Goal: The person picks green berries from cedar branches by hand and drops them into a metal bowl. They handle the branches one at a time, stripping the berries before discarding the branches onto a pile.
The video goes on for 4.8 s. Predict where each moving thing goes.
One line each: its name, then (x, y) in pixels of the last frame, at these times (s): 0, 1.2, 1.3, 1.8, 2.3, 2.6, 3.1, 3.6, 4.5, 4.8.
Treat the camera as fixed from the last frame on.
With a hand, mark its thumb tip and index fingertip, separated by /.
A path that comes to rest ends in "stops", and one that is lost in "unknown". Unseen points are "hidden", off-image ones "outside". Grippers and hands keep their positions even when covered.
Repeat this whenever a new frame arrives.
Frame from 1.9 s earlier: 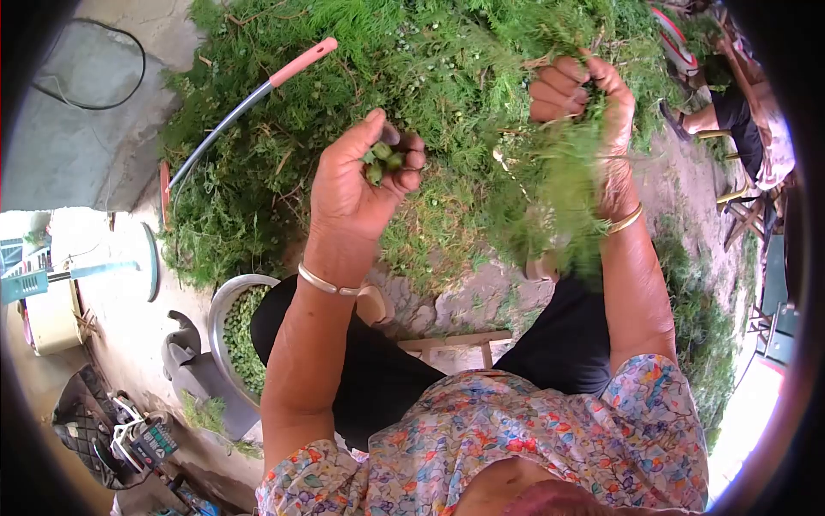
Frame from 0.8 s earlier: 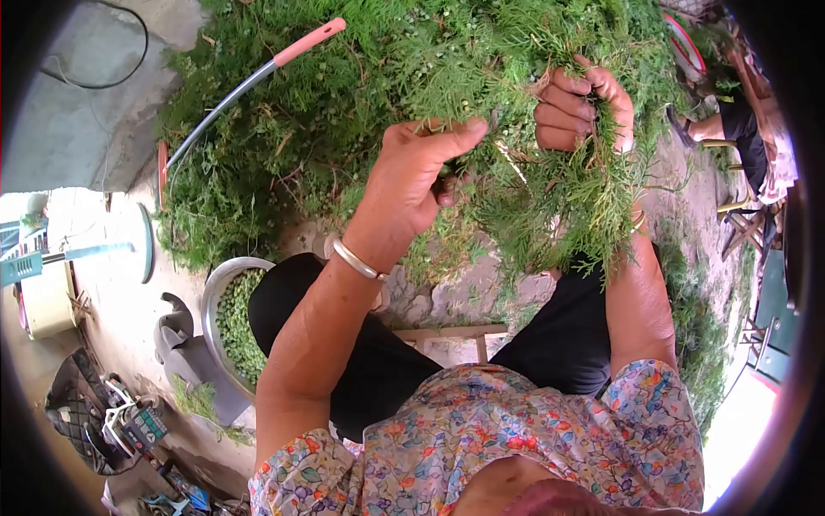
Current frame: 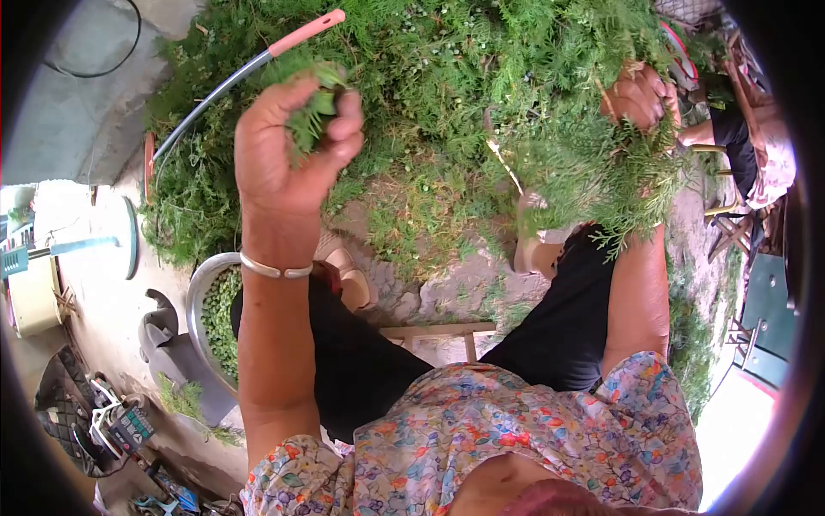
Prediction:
green cedar branch bunch: (606, 148) (490, 118) (492, 120) (493, 98) (506, 130) (567, 156) (629, 252) (537, 282) (405, 286) (423, 304)
handful of green cedar berries: (316, 119) (438, 156) (443, 154) (423, 143) (434, 143) (244, 124) hidden hidden hidden hidden
left hand: (312, 72)/(335, 78) (446, 118)/(453, 111) (449, 121)/(455, 115) (415, 105)/(432, 111) (446, 120)/(445, 109) (227, 90)/(255, 90) (226, 344)/(210, 337) (452, 409)/(382, 325) (420, 317)/(439, 294) (441, 333)/(447, 299)
right hand: (665, 77)/(662, 93) (458, 137)/(462, 126) (464, 137)/(466, 127) (470, 135)/(472, 123) (483, 123)/(489, 125) (598, 85)/(580, 90) (679, 219)/(648, 221) (497, 335)/(503, 272) (476, 405)/(520, 329) (510, 378)/(522, 353)

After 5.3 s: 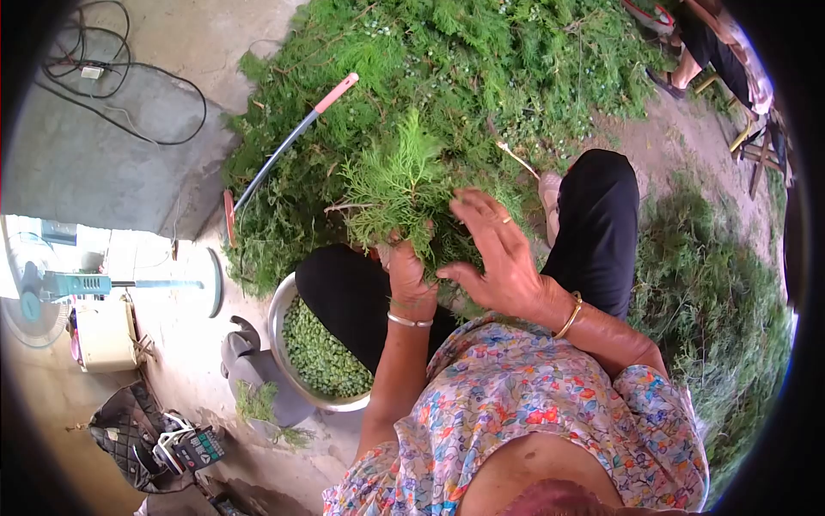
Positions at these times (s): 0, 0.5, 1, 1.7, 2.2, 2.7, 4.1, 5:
green cedar branch bunch: (410, 200) (458, 181) (568, 187) hidden hidden hidden hidden hidden
small handful of green cedar berries: hidden hidden hidden hidden hidden hidden (437, 211) (464, 210)
left hand: (416, 222)/(427, 205) (453, 231)/(450, 205) (402, 239)/(410, 235) (376, 177)/(378, 179) (437, 252)/(437, 256) (435, 254)/(435, 256) (440, 206)/(438, 204) (468, 202)/(470, 200)
right hand: (449, 269)/(457, 212) (469, 217)/(470, 210) (611, 144)/(571, 141) (737, 203)/(735, 202) (468, 97)/(472, 94) (479, 94)/(490, 98) (470, 96)/(479, 98) (482, 92)/(497, 94)

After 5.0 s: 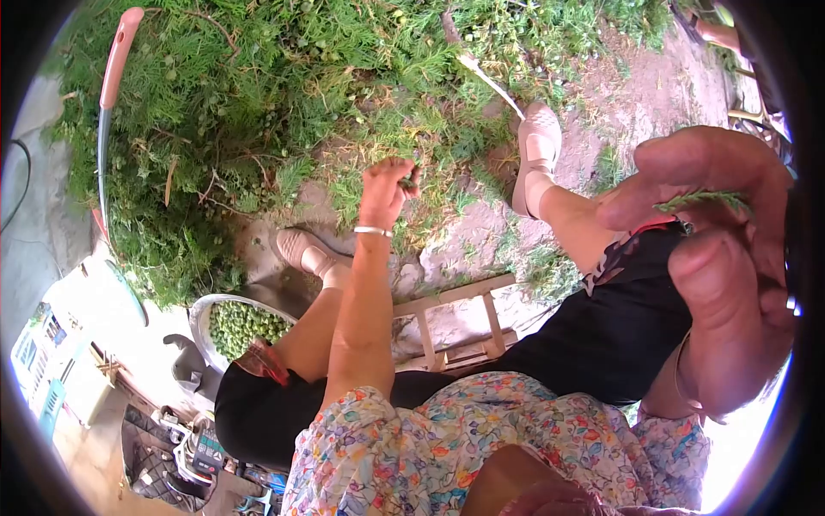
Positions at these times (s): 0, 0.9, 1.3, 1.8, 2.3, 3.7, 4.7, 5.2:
small handful of green cedar berries: (406, 181) (426, 166) (434, 159) (417, 173) (399, 189) (363, 147) (344, 349) (419, 452)
tiny cedar sprig: (703, 200) (720, 191) (721, 181) (722, 169) (712, 190) (663, 164) hidden hidden
left hand: (411, 167)/(414, 161) (445, 144)/(445, 144) (442, 148)/(442, 146) (427, 106)/(420, 104) (407, 170)/(406, 167) (364, 130)/(365, 128) (304, 323)/(332, 307) (447, 449)/(439, 419)
right hand: (691, 241)/(668, 147) (721, 229)/(689, 148) unknown

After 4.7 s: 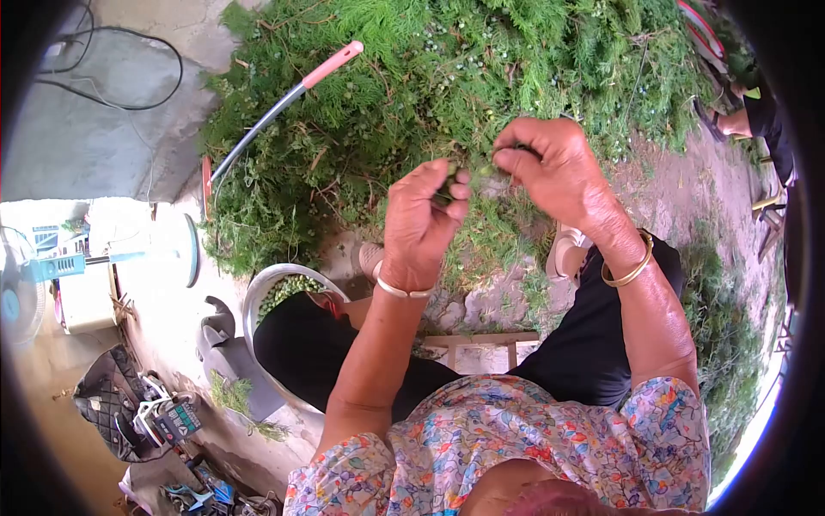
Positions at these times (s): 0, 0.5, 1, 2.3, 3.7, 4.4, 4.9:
small handful of green cedar berries: (447, 188) (469, 224) hidden hidden hidden hidden hidden
cedar branch with berries: hidden hidden hidden hidden (509, 25) (460, 86) (378, 95)
left hand: (443, 161)/(451, 167) (485, 188)/(482, 196) (255, 319)/(260, 316) (382, 96)/(382, 96) (446, 164)/(441, 147) (386, 106)/(394, 104) (400, 114)/(390, 94)
right hand: (504, 157)/(504, 157) (514, 145)/(515, 148) (516, 177)/(504, 171) (520, 209)/(496, 181) (520, 54)/(506, 74) (453, 131)/(463, 123) (433, 209)/(452, 145)

